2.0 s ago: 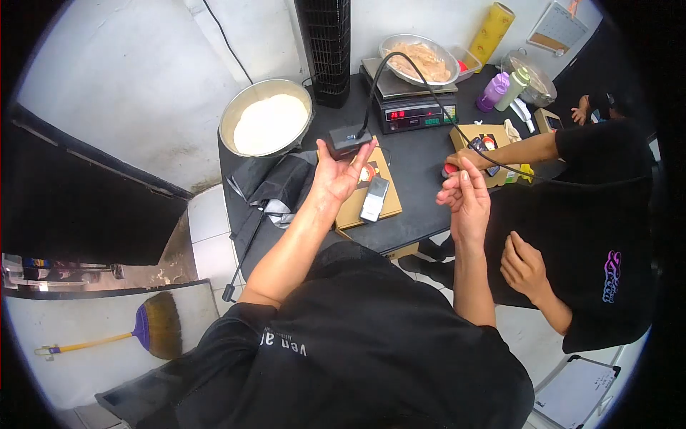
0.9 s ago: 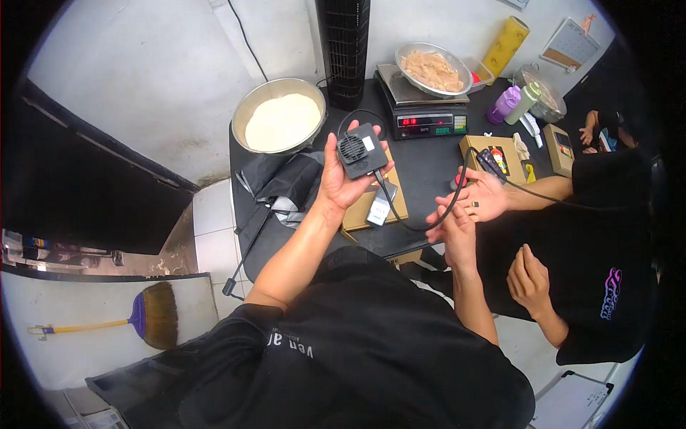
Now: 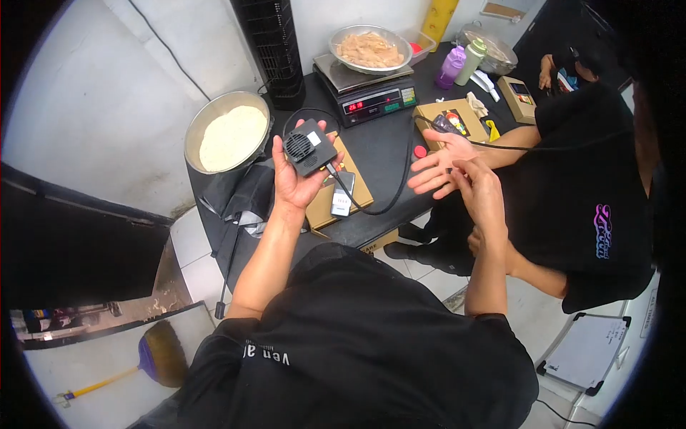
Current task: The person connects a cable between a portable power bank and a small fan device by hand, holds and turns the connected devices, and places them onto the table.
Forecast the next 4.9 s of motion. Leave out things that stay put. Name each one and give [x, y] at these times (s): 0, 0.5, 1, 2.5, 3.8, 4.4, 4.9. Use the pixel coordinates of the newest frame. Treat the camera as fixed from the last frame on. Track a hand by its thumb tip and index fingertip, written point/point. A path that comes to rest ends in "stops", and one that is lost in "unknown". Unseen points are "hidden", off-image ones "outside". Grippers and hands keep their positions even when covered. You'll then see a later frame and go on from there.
small black fan device: [309, 148] [306, 146] [303, 143] [295, 137] [296, 140] stops
tiny white memory card: hidden hidden hidden [343, 163] [318, 165] [305, 162] [304, 166]
right hand: [460, 173]/[460, 163] [453, 175]/[453, 166] [456, 169]/[455, 166] [352, 165]/[347, 158] [327, 166]/[323, 159] [312, 166]/[309, 156] [312, 170]/[312, 158]

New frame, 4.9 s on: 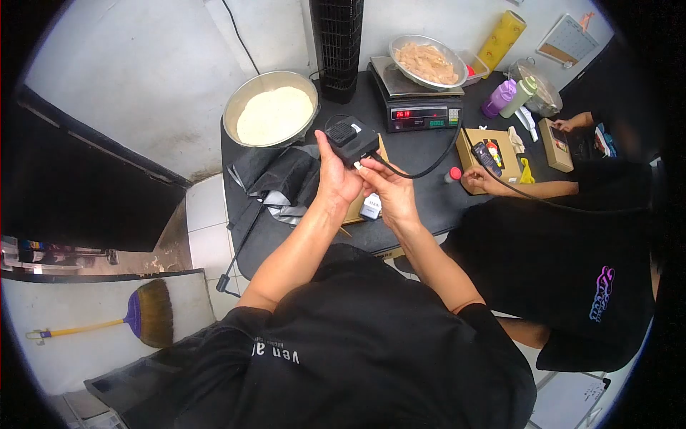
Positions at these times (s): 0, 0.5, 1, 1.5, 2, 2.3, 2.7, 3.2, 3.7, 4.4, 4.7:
left hand: [315, 133]/[361, 128] [318, 135]/[362, 129] [320, 135]/[363, 135] [323, 135]/[354, 129] [321, 137]/[360, 134] [320, 138]/[359, 134] [322, 139]/[362, 134] [326, 140]/[369, 137] [327, 136]/[374, 133] [323, 139]/[370, 135] [318, 137]/[366, 129]
right hand: [364, 171]/[366, 160] [367, 170]/[368, 161] [367, 172]/[367, 166] stops

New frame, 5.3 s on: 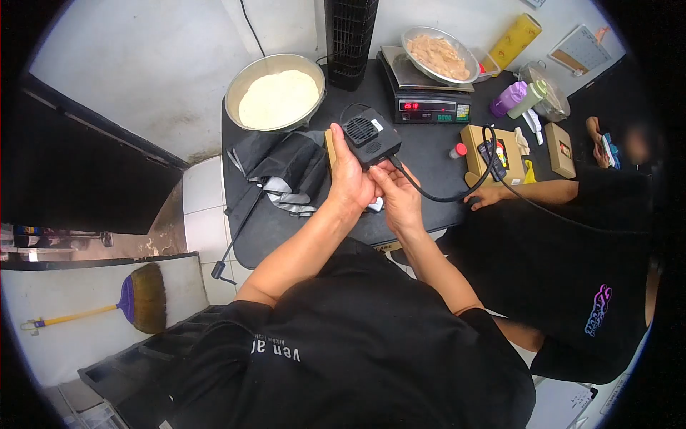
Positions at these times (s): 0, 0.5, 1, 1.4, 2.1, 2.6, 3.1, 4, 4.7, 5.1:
small black fan device: [371, 137] [361, 128] [343, 148] [359, 176] [358, 192] [352, 188] [359, 190] [371, 200] [372, 206] [372, 207]
dark grey power bank: [376, 203] [376, 203] [376, 203] [376, 203] [395, 160] [400, 150] [409, 158] [417, 168] [409, 187] [384, 195]
short black USB cable: [355, 104] [344, 96] [346, 108] [364, 139] [358, 158] [348, 155] [360, 154] [379, 161] [378, 160] [374, 158]
left hand: [330, 128]/[381, 123] [322, 119]/[366, 111] [308, 130]/[345, 122] [337, 151]/[369, 156] [350, 176]/[352, 172] [344, 167]/[346, 162] [351, 163]/[353, 158] [357, 166]/[367, 168] [357, 172]/[370, 172] [357, 174]/[369, 174]
right hand: [374, 170]/[377, 166] [395, 170]/[390, 166] [402, 197]/[404, 194] [383, 171]/[374, 165] [376, 186]/[399, 164] [377, 186]/[394, 161] [384, 200]/[393, 164] [405, 179]/[402, 174] [406, 181]/[408, 176] [399, 178]/[405, 174]

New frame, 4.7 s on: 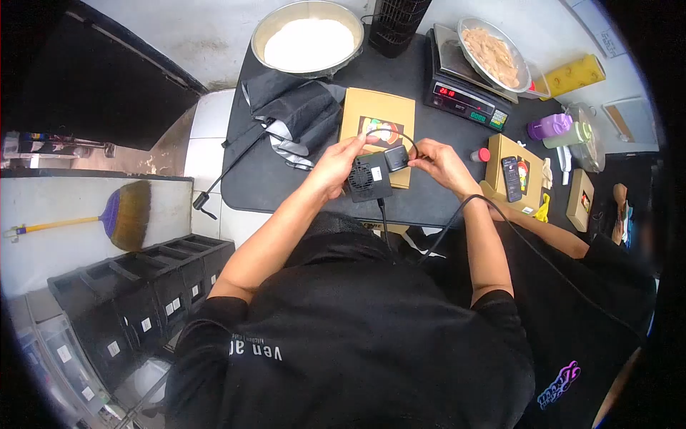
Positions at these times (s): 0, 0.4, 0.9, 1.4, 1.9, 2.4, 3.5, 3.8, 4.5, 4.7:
small black fan device: [368, 178] [368, 179] [365, 180] [363, 177] [358, 172] [315, 138] [87, 367] [85, 363] [81, 374] [85, 379]
dark grey power bank: [396, 159] [393, 159] [390, 158] [389, 156] [393, 156] [413, 151] [132, 297] [114, 302] [130, 319] [129, 323]
short black USB cable: [390, 131] [387, 127] [384, 129] [383, 129] [380, 127] [346, 63] [34, 244] [22, 233] [19, 244] [19, 251]
left hand: [362, 136]/[377, 141] [361, 138]/[376, 143] [359, 138]/[374, 145] [356, 137]/[372, 144] [349, 135]/[363, 141] [285, 134]/[300, 101] [87, 411]/[50, 338] [78, 401]/[30, 313] unknown
right hand: [414, 163]/[419, 159] [408, 158]/[417, 156] [406, 159]/[415, 157] [406, 161]/[411, 154] [383, 175]/[391, 144] [431, 157]/[395, 131] [157, 240]/[122, 241] [135, 280]/[118, 238] [151, 308]/[117, 263] [153, 313]/[118, 265]

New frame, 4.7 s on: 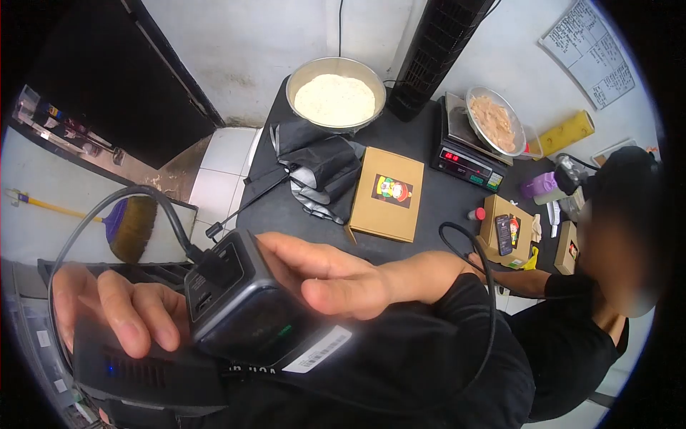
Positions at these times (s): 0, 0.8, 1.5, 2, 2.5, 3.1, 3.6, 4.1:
small black fan device: [145, 370] [138, 382] [135, 412] [144, 418] [150, 421] [146, 420] [145, 426] [145, 428]
dark grey power bank: [257, 304] [249, 312] [248, 330] [245, 331] [237, 326] [227, 331] [225, 338] [225, 341]
short black USB cable: [104, 202] [93, 216] [78, 236] [83, 236] [77, 238] [73, 252] [70, 263] [67, 265]
left hand: [139, 413]/[74, 310] [130, 405]/[64, 327] [110, 408]/[55, 352] [122, 422]/[62, 362] [147, 428]/[66, 373] outside/[65, 371] outside/[58, 374] outside/[60, 380]
right hand: [308, 288]/[225, 256] [298, 308]/[226, 245] [298, 332]/[209, 256] [308, 328]/[212, 271] [302, 328]/[210, 270] [283, 324]/[200, 279] [279, 333]/[200, 285] [283, 337]/[197, 285]

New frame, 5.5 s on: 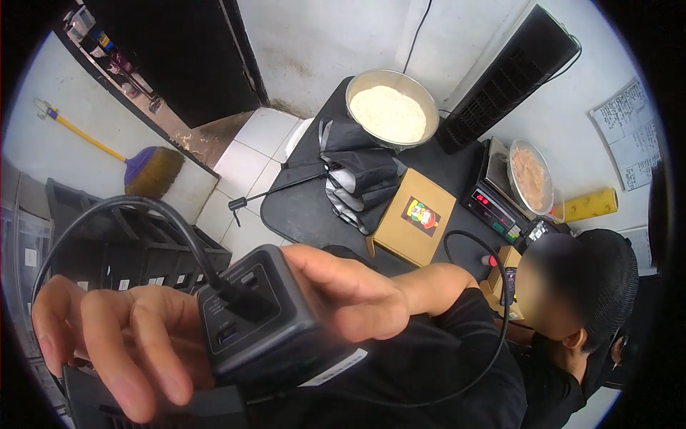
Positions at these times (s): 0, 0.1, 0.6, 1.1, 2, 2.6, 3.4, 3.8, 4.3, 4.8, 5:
dark grey power bank: [273, 322] [271, 323] [257, 332] [234, 376] [198, 368] [190, 355] [186, 355] [183, 356] [180, 361] stops
short black USB cable: [109, 203] [107, 205] [99, 226] [60, 321] [50, 328] [59, 314] [60, 317] [60, 319] [59, 325] [55, 324] [54, 323]
left hand: [153, 419]/[66, 347] [145, 420]/[65, 350] [109, 402]/[67, 359] unknown
right hand: [347, 326]/[252, 263] [344, 328]/[251, 263] [321, 335]/[237, 274] [310, 410]/[192, 324] [265, 393]/[165, 327] [240, 375]/[162, 312] [235, 372]/[160, 319] [228, 375]/[157, 320] [227, 381]/[155, 328] [221, 381]/[154, 328] [220, 382]/[154, 330]

